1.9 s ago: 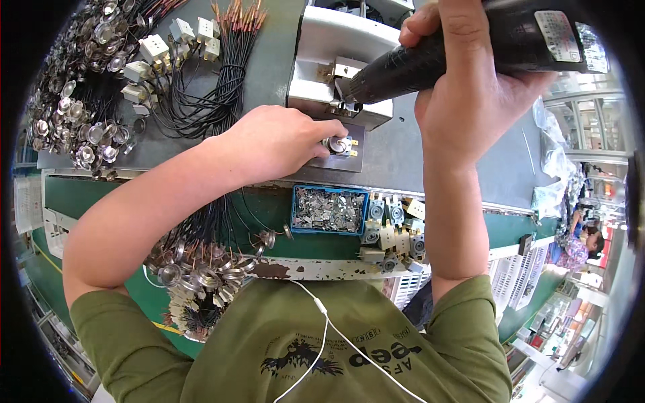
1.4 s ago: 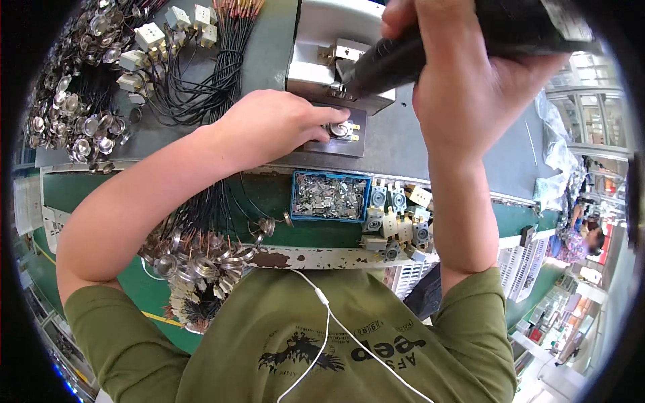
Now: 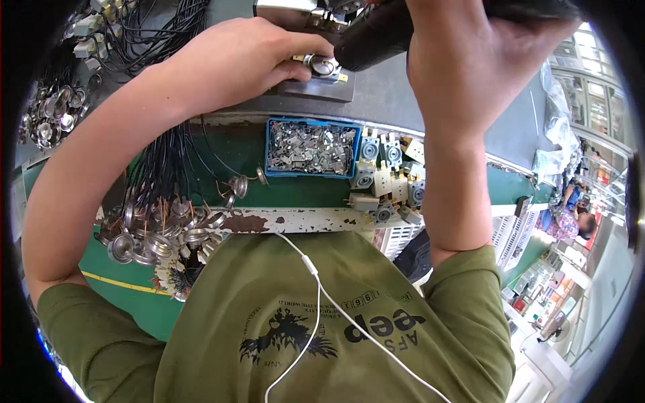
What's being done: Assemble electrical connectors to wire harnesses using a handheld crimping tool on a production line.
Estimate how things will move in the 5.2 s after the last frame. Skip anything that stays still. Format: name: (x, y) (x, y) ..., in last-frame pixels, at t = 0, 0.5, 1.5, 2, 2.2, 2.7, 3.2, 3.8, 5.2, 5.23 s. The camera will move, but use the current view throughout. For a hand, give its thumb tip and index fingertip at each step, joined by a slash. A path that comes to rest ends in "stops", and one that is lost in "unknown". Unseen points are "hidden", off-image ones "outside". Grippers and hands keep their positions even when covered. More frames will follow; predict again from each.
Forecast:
black electric screwdriver: (438, 15) (486, 28) outside hidden hidden hidden outside outside (333, 7) (334, 4)
left hand: (301, 77)/(320, 54) (298, 150)/(292, 149) (301, 162)/(310, 160) (295, 154)/(310, 152) (294, 153)/(311, 149) (283, 144)/(305, 135) (282, 105)/(287, 101) (290, 78)/(288, 66) (299, 77)/(288, 55) (299, 78)/(289, 56)

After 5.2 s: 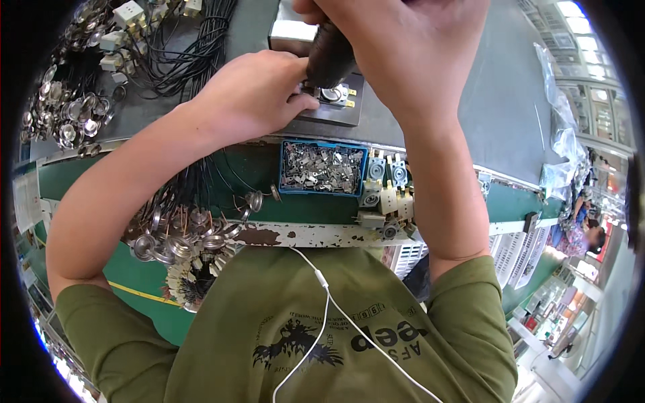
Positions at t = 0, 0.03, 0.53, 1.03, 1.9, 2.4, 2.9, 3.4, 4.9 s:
black electric screwdriver: (338, 40) (338, 38) outside (490, 6) (419, 21) stops
thermostat with metal cap and black lead: (332, 95) (332, 95) (332, 95) (335, 114) hidden hidden hidden hidden hidden
thermostat base with brass terminals: hidden hidden hidden hidden hidden hidden hidden (480, 196) (320, 89)
left hand: (310, 103)/(300, 82) (310, 104)/(301, 82) (307, 103)/(300, 84) (311, 125)/(334, 110) (120, 226)/(112, 225) (300, 238)/(310, 234) (311, 233)/(321, 225) (309, 243)/(321, 235) (247, 83)/(245, 69)

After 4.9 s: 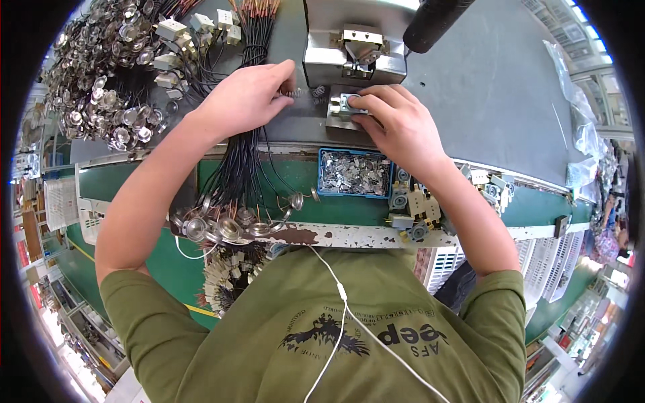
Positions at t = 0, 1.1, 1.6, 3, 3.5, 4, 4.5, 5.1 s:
tangled small coil springs: (291, 93) (304, 94) (306, 90) (307, 89) (306, 91) (307, 91) (304, 82) (294, 71)
left hand: (288, 101)/(286, 89) (297, 100)/(301, 87) (301, 98)/(303, 80) (293, 100)/(296, 84) (297, 101)/(296, 83) (291, 96)/(294, 80) (293, 89)/(294, 76) (273, 104)/(288, 68)
right hand: (360, 118)/(356, 104) (315, 101)/(320, 90) (318, 101)/(323, 84) (317, 90)/(313, 86) (319, 86)/(308, 82) (328, 75)/(311, 95) (309, 87)/(311, 80) (310, 96)/(317, 80)

